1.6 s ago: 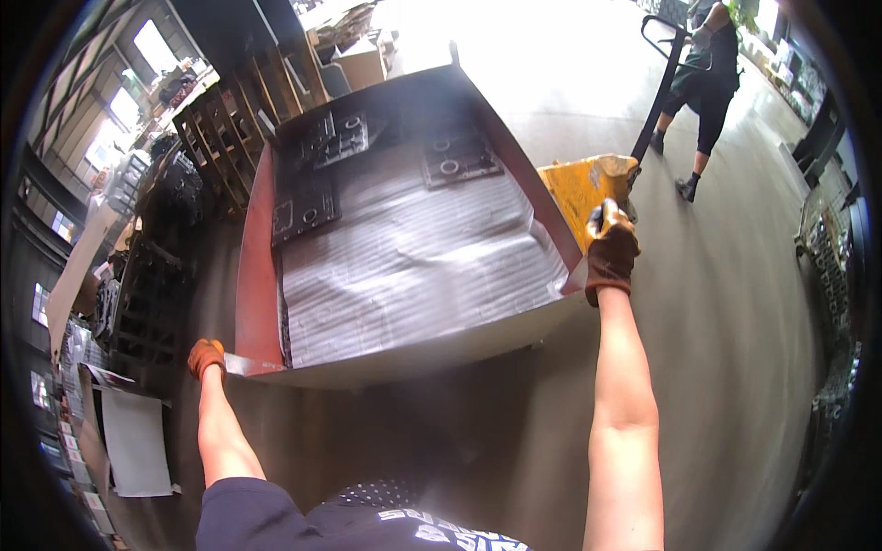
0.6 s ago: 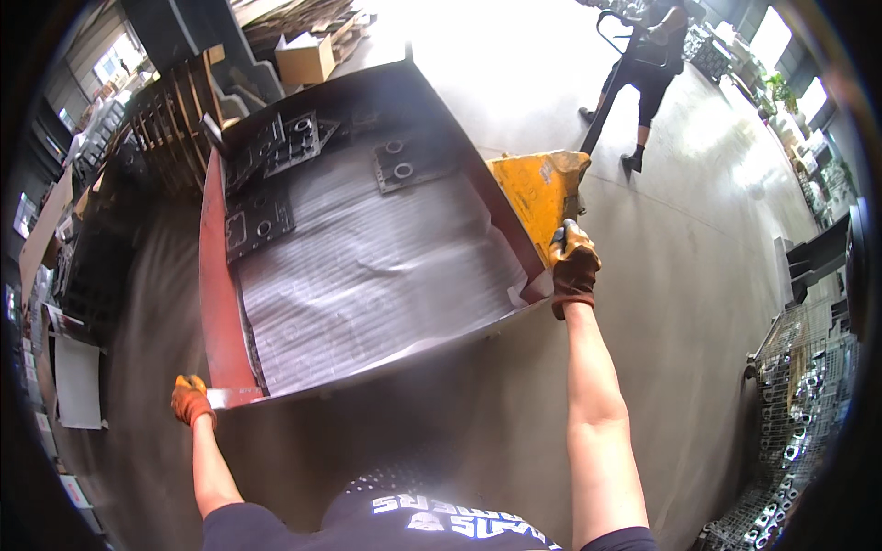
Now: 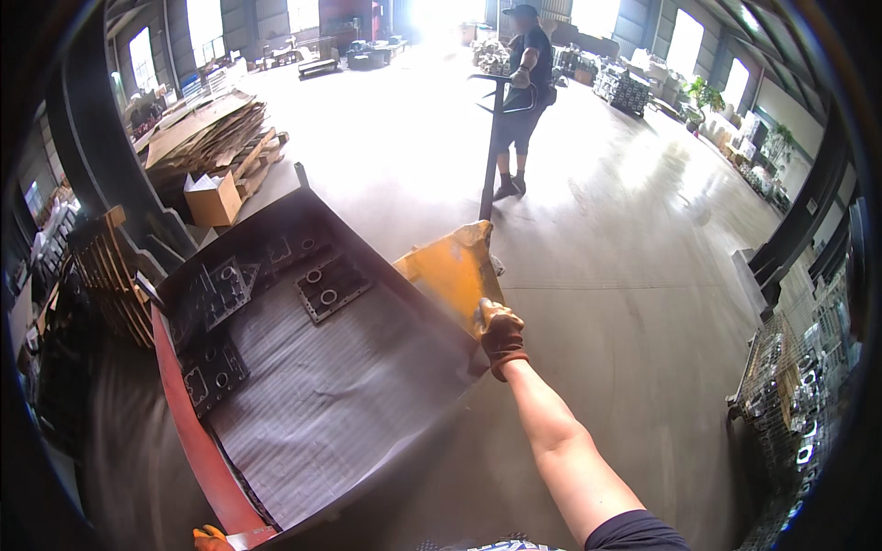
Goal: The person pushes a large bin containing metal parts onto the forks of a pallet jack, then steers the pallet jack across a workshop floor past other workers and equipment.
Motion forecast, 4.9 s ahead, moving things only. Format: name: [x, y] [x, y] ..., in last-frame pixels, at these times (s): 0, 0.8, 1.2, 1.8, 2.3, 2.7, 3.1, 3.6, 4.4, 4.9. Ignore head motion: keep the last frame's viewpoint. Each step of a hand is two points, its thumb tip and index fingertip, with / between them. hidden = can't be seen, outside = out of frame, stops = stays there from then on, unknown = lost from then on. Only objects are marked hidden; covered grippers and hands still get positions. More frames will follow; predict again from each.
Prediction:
large metal bin with red inner walls: [306, 358] [358, 286] [359, 259] [359, 227] [350, 212] [340, 200] [357, 182] [378, 152] [378, 131] [369, 121]
left hand: [203, 523]/[202, 533] [238, 512]/[231, 522] [258, 501]/[241, 509] [263, 481]/[241, 496] [256, 469]/[233, 482] [283, 452]/[268, 452] [328, 379]/[306, 389] [386, 261]/[383, 276] [368, 161]/[362, 167] [361, 145]/[357, 150]
right hand: [480, 313]/[485, 310] [476, 219]/[478, 218] [479, 189]/[477, 184] [451, 166]/[450, 163] [440, 150]/[439, 147] [420, 151]/[429, 149] [419, 138]/[420, 140] [413, 120]/[415, 122] [393, 114]/[393, 114] [386, 106]/[386, 107]

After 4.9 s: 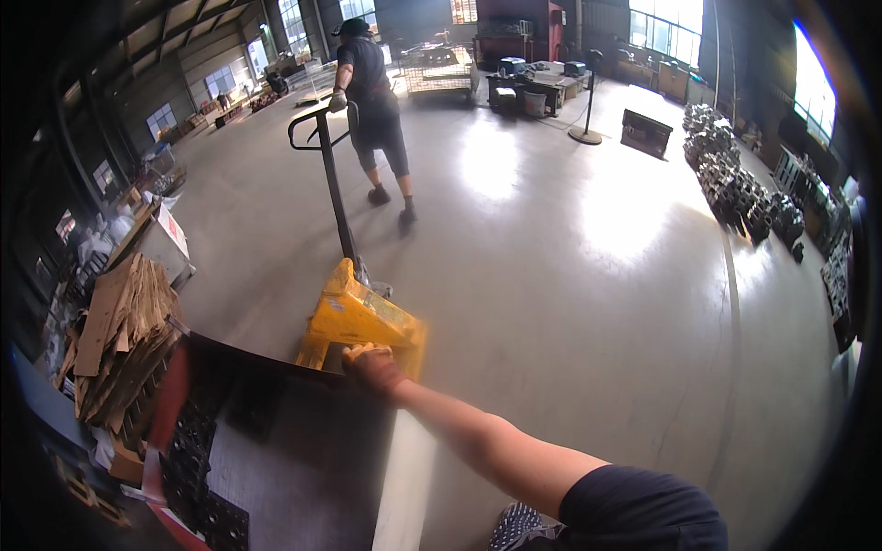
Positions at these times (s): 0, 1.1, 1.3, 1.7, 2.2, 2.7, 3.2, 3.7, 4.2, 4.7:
large metal bin with red inner walls: [283, 461] [320, 283] [328, 244] [314, 235] [306, 219] [290, 206] [293, 196] [289, 163] [282, 141] [268, 131]
left hand: outside [346, 537]/[348, 542] [391, 467]/[401, 477] [401, 433]/[415, 441] [388, 404]/[395, 415] [377, 370]/[387, 371] [372, 340]/[379, 354] [354, 267]/[361, 270] [331, 198]/[335, 197] [311, 173]/[314, 174]
right hand: [351, 364]/[354, 361] [367, 199]/[369, 201] [369, 163]/[372, 167] [362, 149]/[366, 150] [344, 146]/[347, 147] [328, 140]/[332, 143] [317, 137]/[316, 140] [303, 117]/[303, 119] [289, 107]/[289, 108] [277, 101]/[277, 101]

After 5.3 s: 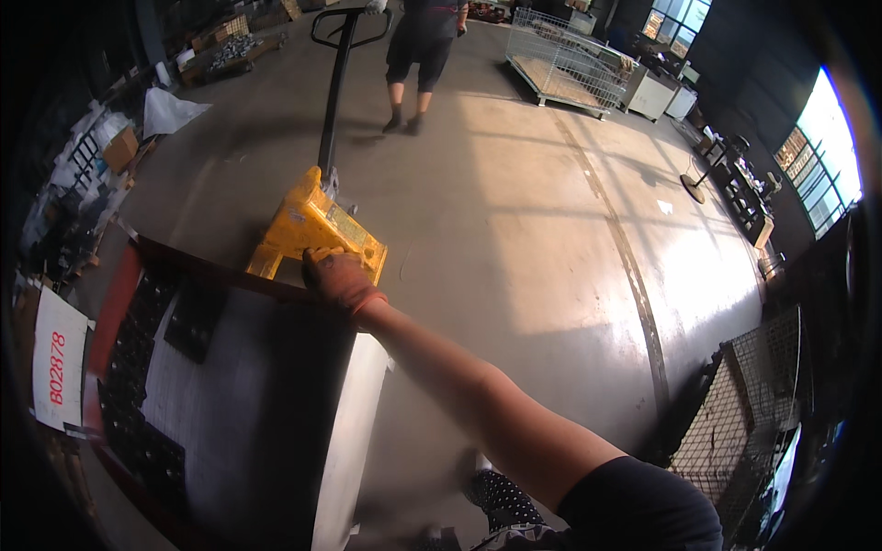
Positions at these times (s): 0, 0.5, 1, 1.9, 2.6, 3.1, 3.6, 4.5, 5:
large metal bin with red inner walls: [232, 406] [281, 233] [338, 125] [400, 52] [421, 28] [428, 26] [427, 16] [392, 30] [371, 22]
left hand: outside [247, 483]/[247, 503] [270, 244]/[261, 260] [364, 98]/[358, 104] [421, 66]/[422, 65] [443, 38]/[445, 41] [452, 23]/[449, 28] [318, 88]/[319, 92] [290, 73]/[289, 76]
right hand: [299, 281]/[313, 266] [355, 133]/[365, 131] [394, 76]/[398, 76] [428, 31]/[432, 33] [442, 18]/[441, 20] [463, 26]/[462, 24] [455, 45]/[450, 42] [455, 17]/[455, 20] [378, 25]/[384, 24]

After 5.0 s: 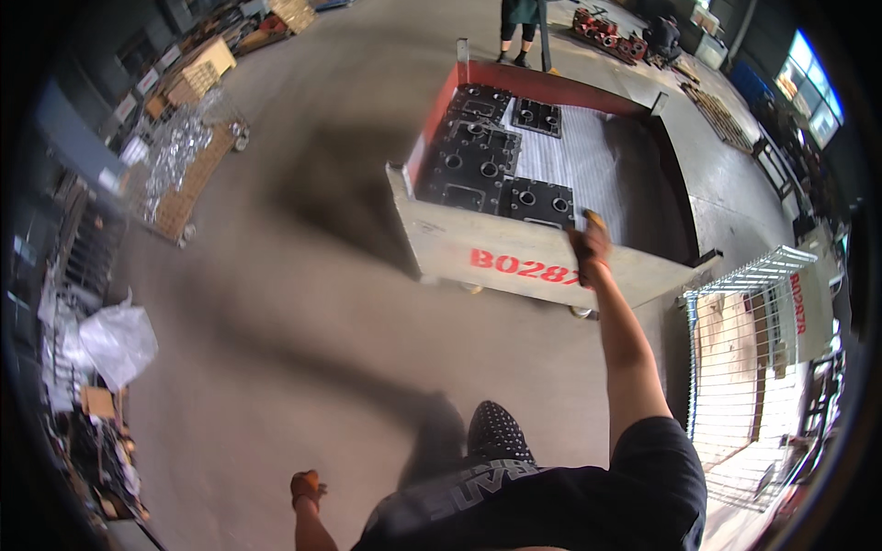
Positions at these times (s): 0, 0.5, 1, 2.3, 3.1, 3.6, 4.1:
large metal bin with red inner walls: [544, 186] [529, 139] [499, 98] [484, 70] [492, 71] [516, 76] [525, 85]
left hand: [317, 472]/[317, 475] [295, 382]/[298, 387] [275, 260]/[276, 266] [371, 105]/[371, 110] [413, 48]/[414, 41] [443, 36]/[444, 35] [437, 33]/[436, 31]
right hand: [571, 231]/[586, 220] [415, 157]/[423, 155] [446, 134]/[452, 133] [489, 121]/[501, 123] [485, 120]/[497, 126] [484, 123]/[485, 126] [475, 114]/[477, 124]

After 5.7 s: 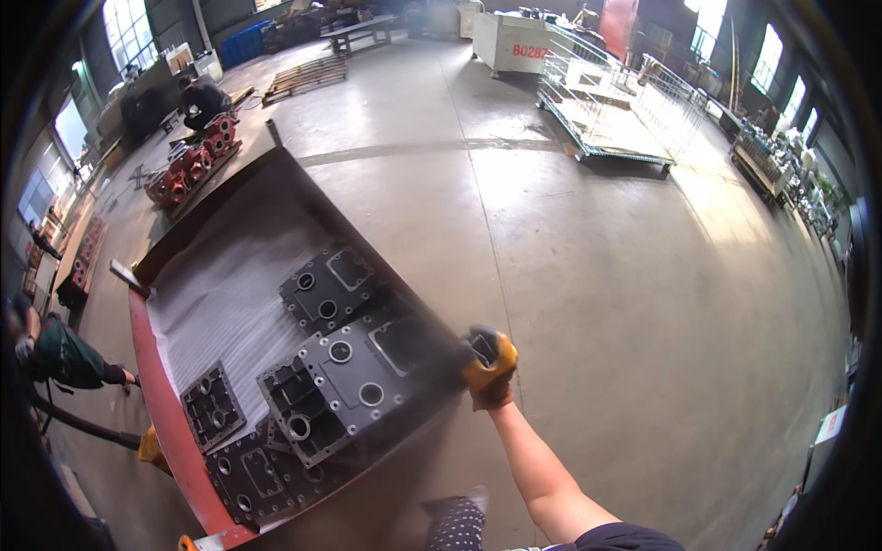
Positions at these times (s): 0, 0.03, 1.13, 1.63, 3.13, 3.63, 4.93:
large metal bin with red inner walls: [283, 344] [283, 343] [306, 210] [346, 142] [359, 95] [353, 82] [328, 64]
left hand: [185, 535]/[184, 534] [185, 540]/[185, 538] outside [210, 530]/[200, 522] [333, 427]/[341, 450] [306, 394]/[312, 425] [332, 360]/[333, 405]
right hand: [464, 343]/[472, 335] [465, 336]/[474, 327] [466, 151]/[477, 154] [452, 97]/[461, 102] [417, 63]/[422, 69] [413, 55]/[417, 59] [415, 40]/[420, 43]

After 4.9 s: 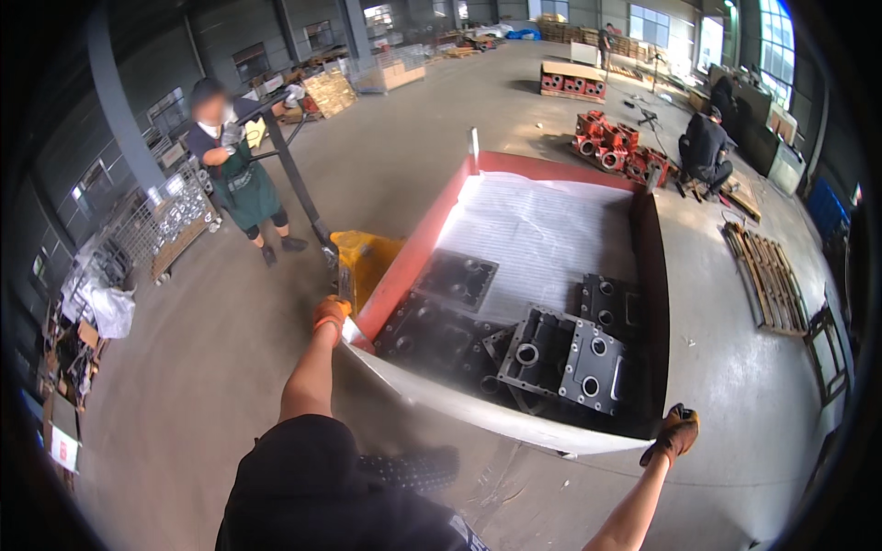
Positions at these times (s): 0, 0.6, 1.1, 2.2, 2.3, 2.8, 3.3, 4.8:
large metal bin with red inner walls: [524, 303] [540, 307] [593, 322] [729, 350] [742, 360] [796, 383] [828, 392] hidden
left hand: [346, 304]/[340, 303] [324, 307]/[321, 304] [330, 302]/[331, 307] [450, 356]/[443, 346] [485, 366]/[474, 365] [582, 403]/[573, 407] [698, 451]/[691, 457] [809, 443]/[807, 442]
right hand: [680, 408]/[680, 417] [687, 410]/[695, 406] [735, 410]/[732, 408] [811, 411]/[809, 410] [815, 419]/[814, 419] unknown

